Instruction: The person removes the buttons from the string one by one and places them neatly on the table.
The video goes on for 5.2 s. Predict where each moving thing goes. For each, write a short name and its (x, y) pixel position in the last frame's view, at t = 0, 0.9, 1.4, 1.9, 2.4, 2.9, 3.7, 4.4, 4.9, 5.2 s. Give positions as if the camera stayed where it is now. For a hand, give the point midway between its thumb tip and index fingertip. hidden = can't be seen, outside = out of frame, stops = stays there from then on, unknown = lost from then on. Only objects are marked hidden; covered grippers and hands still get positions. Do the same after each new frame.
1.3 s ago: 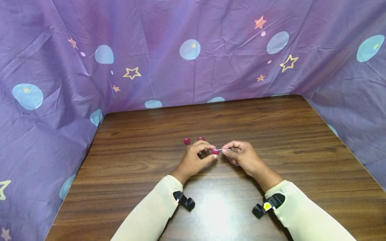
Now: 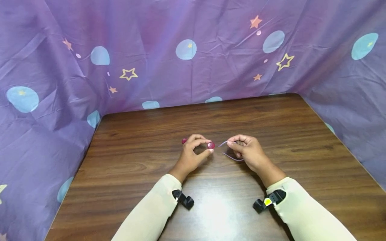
maroon round button: (211, 145) (213, 139) stops
left hand: (217, 146) (219, 139) stops
right hand: (232, 143) (232, 144) (232, 144) (232, 144) (232, 142) (234, 135) (238, 134) (239, 134) (236, 135) (236, 136)

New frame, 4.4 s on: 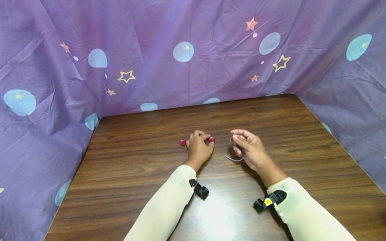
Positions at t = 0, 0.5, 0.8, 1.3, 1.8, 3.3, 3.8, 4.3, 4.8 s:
thin lilac string: (233, 138) (235, 138) (234, 139) (233, 141) (231, 144) (222, 152) (220, 155) (219, 157) (218, 158)
clear round button: hidden hidden (230, 137) (227, 139) (224, 142) (213, 152) (210, 154) (207, 157) (206, 159)
left hand: (217, 139) (217, 139) (217, 139) (217, 139) (216, 144) (210, 157) stops
right hand: (237, 135) (234, 136) (234, 137) (232, 138) (228, 142) (218, 151) (215, 154) (214, 157) (214, 157)

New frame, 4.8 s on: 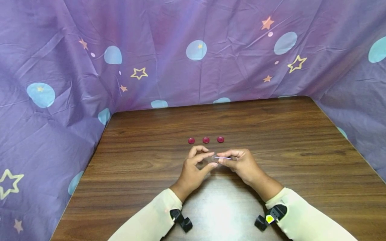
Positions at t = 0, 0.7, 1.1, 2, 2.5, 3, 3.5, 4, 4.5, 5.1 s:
clear round button: (215, 158) (214, 159) (210, 157) (201, 154) (195, 149) (193, 149) stops
left hand: (221, 158) (220, 159) (217, 157) (208, 154) (201, 149) (199, 149) stops
right hand: (223, 157) (223, 157) (224, 156) (225, 154) (224, 154) (224, 149) (223, 153) (221, 158) (222, 158) (226, 156)

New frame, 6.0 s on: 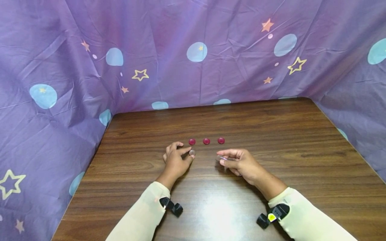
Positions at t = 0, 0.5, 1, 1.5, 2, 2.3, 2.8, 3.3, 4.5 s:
clear round button: (219, 158) (218, 159) (218, 159) (216, 160) (215, 162) (213, 162) stops
left hand: (198, 151) (197, 149) (204, 149) (213, 157) (216, 161) stops

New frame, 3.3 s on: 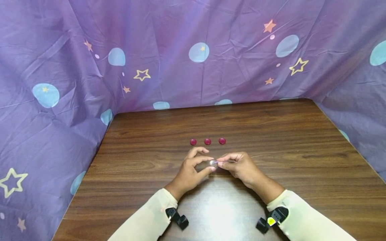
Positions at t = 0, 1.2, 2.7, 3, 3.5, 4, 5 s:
thin lilac string: (223, 162) (225, 158) (229, 157) stops
clear round button: (213, 163) (212, 162) (200, 154) (201, 154) (202, 154) (204, 153) (208, 152)
left hand: (219, 163) (217, 162) (207, 154) (208, 154) (208, 153) (211, 152) (214, 150)
right hand: (222, 162) (227, 158) (229, 157) (229, 158) (228, 159) (228, 159) (231, 155)

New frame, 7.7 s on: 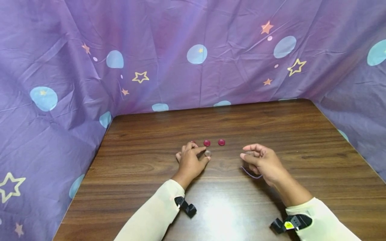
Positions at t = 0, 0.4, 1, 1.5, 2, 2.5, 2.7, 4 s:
thin lilac string: (246, 170) (246, 169) (246, 170) (246, 169) (247, 159) (246, 158) (246, 158) (242, 162)
clear round button: hidden (251, 155) (248, 154) (242, 153) (240, 153) (237, 154) (237, 154) (231, 158)
left hand: (214, 151) (212, 149) (212, 147) (213, 147) (219, 148) (223, 151) (225, 152) (230, 159)
right hand: (246, 152) (246, 153) (248, 152) (243, 154) (243, 152) (242, 153) (242, 153) (237, 157)

